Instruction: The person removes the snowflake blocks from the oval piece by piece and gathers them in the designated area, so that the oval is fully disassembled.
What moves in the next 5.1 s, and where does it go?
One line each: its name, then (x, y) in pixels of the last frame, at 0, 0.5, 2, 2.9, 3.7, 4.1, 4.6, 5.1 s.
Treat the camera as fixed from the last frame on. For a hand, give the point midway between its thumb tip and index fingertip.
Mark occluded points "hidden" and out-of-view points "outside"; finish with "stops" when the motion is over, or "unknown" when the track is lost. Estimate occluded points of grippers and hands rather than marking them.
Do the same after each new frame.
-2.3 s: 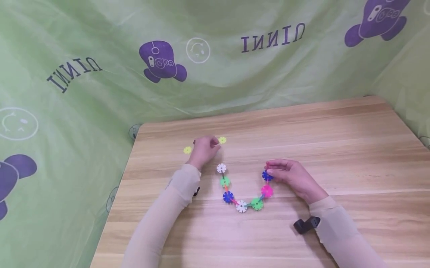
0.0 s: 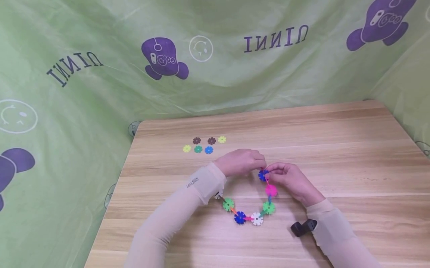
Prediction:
multicolored snowflake block chain: (240, 217) (242, 218) (243, 206) (243, 206) (246, 203) stops
red snowflake block: (263, 169) (263, 167) hidden (217, 147) stops
dark blue snowflake block: (263, 176) (263, 174) (272, 168) (269, 164) (266, 160) (263, 160) (245, 148) (215, 138)
pink snowflake block: (268, 183) (267, 180) (275, 177) (272, 173) (269, 168) stops
pink snowflake block: (271, 191) (271, 188) (278, 184) (275, 180) (272, 175) stops
light blue snowflake block: (270, 199) (271, 197) (275, 193) (273, 189) (273, 184) stops
light green snowflake block: (269, 208) (270, 206) (273, 201) (271, 196) (273, 190) stops
dark green snowflake block: (263, 214) (265, 212) (267, 205) (265, 201) (268, 196) stops
left hand: (263, 170) (261, 168) (234, 148) (269, 170) (266, 165) (265, 164) (248, 153) (218, 142)
right hand: (267, 176) (266, 174) (276, 170) (271, 170) stops

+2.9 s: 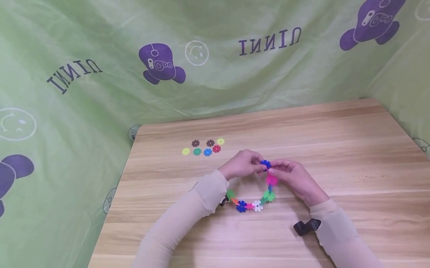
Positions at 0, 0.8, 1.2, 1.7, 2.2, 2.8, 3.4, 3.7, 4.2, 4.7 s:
dark blue snowflake block: (265, 165) (262, 160) (260, 160) (242, 149) (213, 140) (197, 159) stops
pink snowflake block: (269, 173) (266, 168) (264, 167) (264, 166) (264, 167) (265, 166) (265, 165) (265, 165) (264, 166) hidden
pink snowflake block: (272, 180) (270, 175) (267, 175) (266, 174) stops
left hand: (267, 170) (264, 165) (262, 164) (245, 153) (216, 144) (195, 163) (244, 159) (268, 167) (265, 169) (264, 168)

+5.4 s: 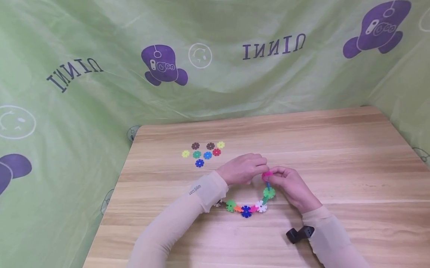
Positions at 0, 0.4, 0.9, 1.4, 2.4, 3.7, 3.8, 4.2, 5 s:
multicolored snowflake block chain: (246, 211) (246, 208) (249, 206) (250, 206) (249, 205) (243, 198) (243, 198) (246, 198) (248, 198)
pink snowflake block: hidden (253, 158) (230, 149) stops
pink snowflake block: (267, 176) (269, 176) (274, 175) (273, 174) (269, 169) (263, 164) (259, 160) (222, 158) (213, 161)
light blue snowflake block: (268, 185) (269, 184) (274, 184) (274, 183) (270, 178) (265, 173) (265, 174) (269, 173) (269, 172)
light green snowflake block: (269, 193) (270, 192) (274, 192) (274, 191) (271, 186) (266, 185) (265, 185) (269, 184) (270, 183)
dark green snowflake block: (265, 199) (265, 198) (270, 198) (270, 197) (268, 192) (262, 190) (262, 190) (266, 190) (267, 190)
left hand: (262, 172) (252, 159) (232, 150) (230, 148) (270, 173) (264, 168) (261, 165) (225, 160) (214, 163)

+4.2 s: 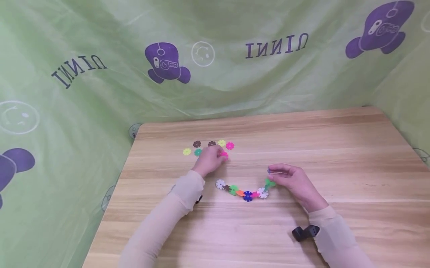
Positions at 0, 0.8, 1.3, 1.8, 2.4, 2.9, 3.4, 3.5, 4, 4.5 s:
pink snowflake block: (224, 156) (214, 159) stops
left hand: (227, 158) (216, 161) (252, 164) (274, 177) (270, 175) (268, 177) (268, 176) (268, 176) stops

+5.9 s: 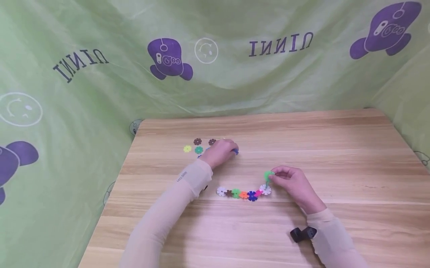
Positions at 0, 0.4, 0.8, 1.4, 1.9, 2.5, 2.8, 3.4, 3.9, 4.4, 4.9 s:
light green snowflake block: (269, 176) (271, 177) (271, 176) (269, 173) (269, 173) (267, 173) (266, 172) (268, 169) (268, 166) (225, 154) (224, 156)
dark green snowflake block: (267, 184) (269, 184) (269, 184) (266, 182) (265, 180) hidden hidden hidden (266, 176) (267, 174) (269, 175)
left hand: (238, 153) (233, 153) (244, 154) (271, 179) (270, 176) (268, 177) (269, 178) (271, 172) (267, 172) (227, 156) (225, 157)

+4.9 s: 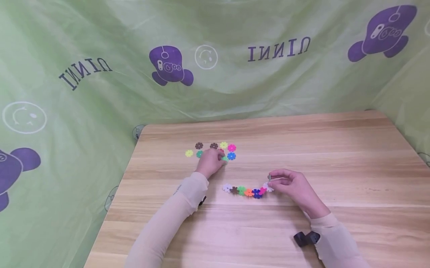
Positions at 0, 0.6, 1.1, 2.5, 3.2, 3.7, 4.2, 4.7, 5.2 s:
multicolored snowflake block chain: (257, 194) (257, 193) (257, 193) (260, 194) (259, 196) (262, 194) (263, 193) (266, 192) (266, 190)
dark green snowflake block: (269, 177) (269, 177) hidden hidden hidden (254, 156) (243, 143) (237, 138) (238, 139)
left hand: (226, 160) (246, 163) (274, 183) (269, 180) (266, 178) (256, 158) (244, 145) (238, 138) (251, 149)

